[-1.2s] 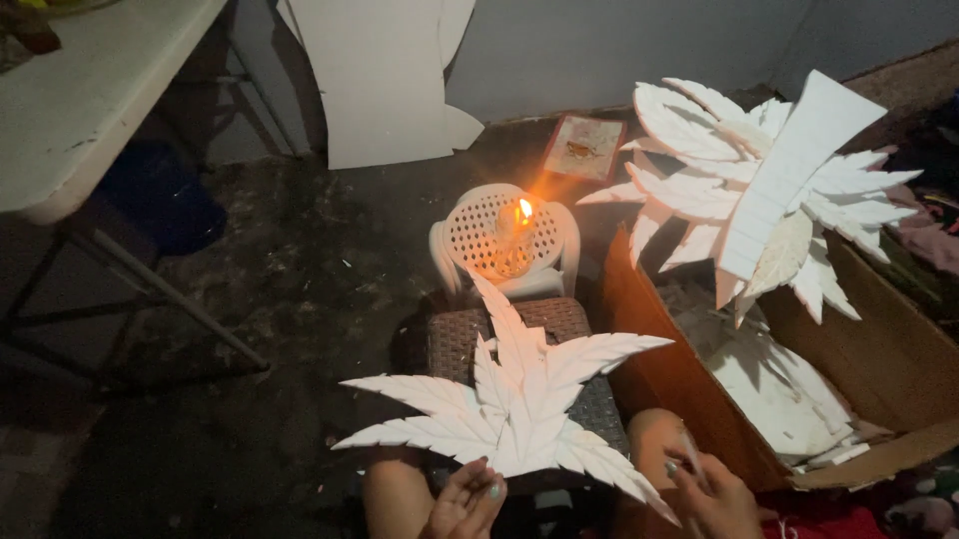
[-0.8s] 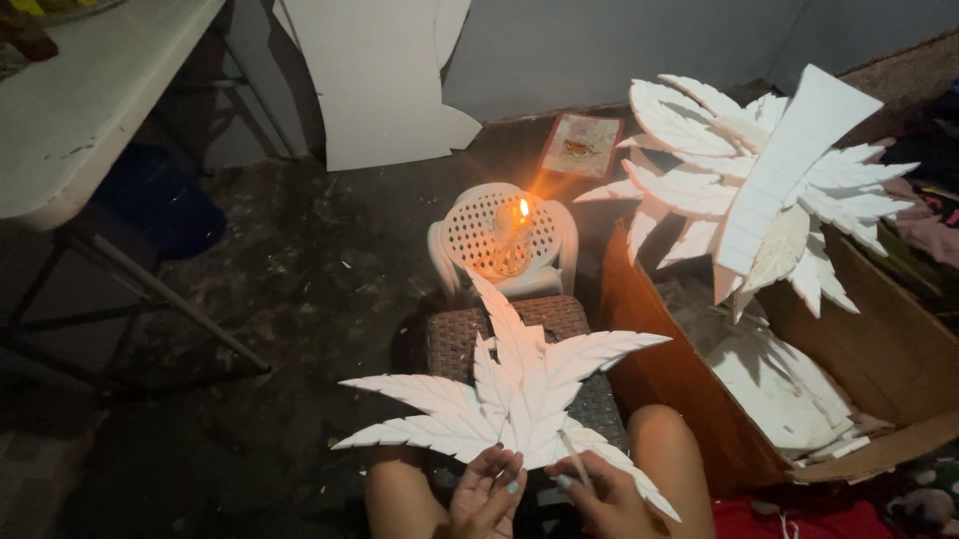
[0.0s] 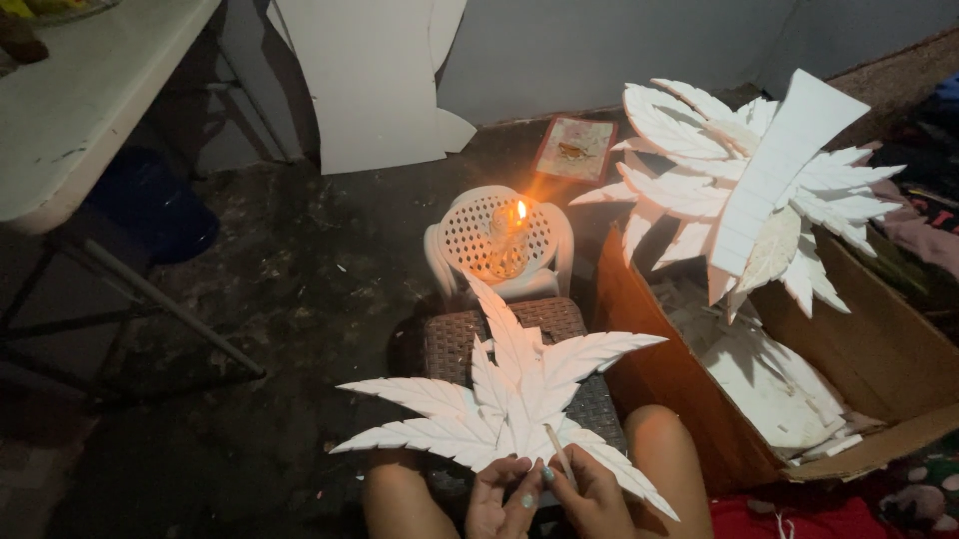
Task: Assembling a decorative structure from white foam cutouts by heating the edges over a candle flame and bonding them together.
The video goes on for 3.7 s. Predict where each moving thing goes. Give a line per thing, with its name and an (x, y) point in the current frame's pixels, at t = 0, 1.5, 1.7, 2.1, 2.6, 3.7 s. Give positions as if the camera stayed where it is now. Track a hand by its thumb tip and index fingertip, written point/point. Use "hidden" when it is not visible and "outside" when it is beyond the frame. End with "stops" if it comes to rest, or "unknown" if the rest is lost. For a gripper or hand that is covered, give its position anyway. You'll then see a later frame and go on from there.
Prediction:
translucent glue stick: (560, 454) (574, 471) (580, 472) (599, 466) (581, 480) (589, 442)
left hand: (537, 487)/(519, 466) (534, 492)/(536, 487) (540, 502)/(534, 493) (534, 512)/(543, 523) (524, 504)/(538, 498) (497, 373)/(462, 346)
right hand: (549, 467)/(555, 479) (571, 504)/(529, 482) (590, 506)/(535, 476) (592, 500)/(571, 487) (574, 511)/(562, 478) (606, 472)/(598, 445)

